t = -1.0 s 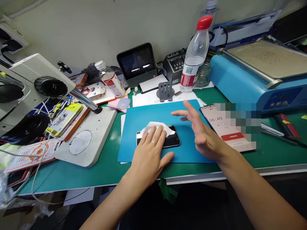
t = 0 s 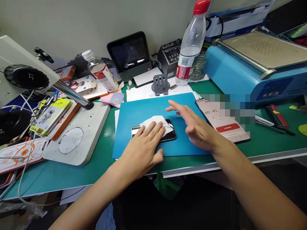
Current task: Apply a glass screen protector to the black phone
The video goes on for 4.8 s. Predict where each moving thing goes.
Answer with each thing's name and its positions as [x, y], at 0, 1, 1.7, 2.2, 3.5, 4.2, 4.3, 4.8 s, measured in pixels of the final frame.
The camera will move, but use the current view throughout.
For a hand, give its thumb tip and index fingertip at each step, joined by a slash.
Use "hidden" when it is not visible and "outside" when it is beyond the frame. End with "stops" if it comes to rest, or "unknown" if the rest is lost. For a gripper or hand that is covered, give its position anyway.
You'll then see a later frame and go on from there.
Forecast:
white cleaning wipe: [155, 125] [160, 128] [154, 131] [157, 130] [146, 135] [153, 134] [159, 133] [153, 128]
left hand: [162, 147]/[167, 128] [163, 153]/[172, 132] [159, 154]/[167, 135] [165, 156]/[171, 134] [141, 158]/[156, 142] [145, 150]/[161, 141] [151, 149]/[167, 139] [144, 143]/[159, 133]
right hand: [193, 133]/[167, 100] [182, 136]/[161, 110] [188, 135]/[161, 109] [187, 133]/[160, 109] [193, 134]/[165, 101] [194, 132]/[165, 100] [194, 132]/[165, 100] [195, 134]/[164, 103]

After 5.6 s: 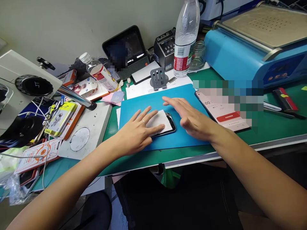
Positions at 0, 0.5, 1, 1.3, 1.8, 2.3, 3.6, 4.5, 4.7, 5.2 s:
white cleaning wipe: [159, 122] [160, 120] [156, 124] [164, 124] [155, 124] [161, 115] [153, 124] [149, 127] [147, 126] [147, 125]
left hand: [147, 135]/[164, 127] [153, 134]/[167, 125] [150, 140]/[165, 129] [156, 140]/[171, 129] [148, 140]/[163, 128] [158, 128]/[168, 118] [160, 150]/[159, 127] [171, 151]/[165, 129] [172, 151]/[161, 125] [173, 150]/[160, 127]
right hand: [188, 126]/[160, 98] [188, 124]/[161, 97] [201, 127]/[162, 95] [202, 126]/[164, 94] [198, 123]/[163, 95] [198, 120]/[164, 93] [189, 121]/[161, 98] [153, 127]/[149, 125] [151, 124]/[148, 121] [148, 122]/[147, 119]

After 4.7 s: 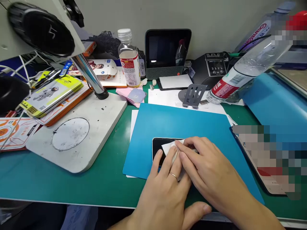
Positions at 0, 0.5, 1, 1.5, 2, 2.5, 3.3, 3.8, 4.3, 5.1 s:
white cleaning wipe: [173, 151] [172, 149] [169, 150] [166, 150] [172, 148] [184, 151] [167, 152] [165, 147] [181, 145] [191, 147]
left hand: [209, 204]/[194, 158] [210, 203]/[190, 158] [218, 212]/[188, 157] [216, 210]/[183, 156] [222, 227]/[189, 157] [225, 214]/[201, 156] [191, 222]/[181, 158] [193, 217]/[173, 152] [214, 208]/[188, 147] [243, 225]/[203, 148]
right hand: [183, 152]/[173, 144] [181, 150]/[173, 141] [178, 152]/[169, 145] [176, 150]/[168, 144] [178, 174]/[174, 148] [188, 180]/[189, 150] [151, 178]/[169, 145] [152, 179]/[165, 143] [173, 164]/[180, 139] [194, 172]/[194, 143]

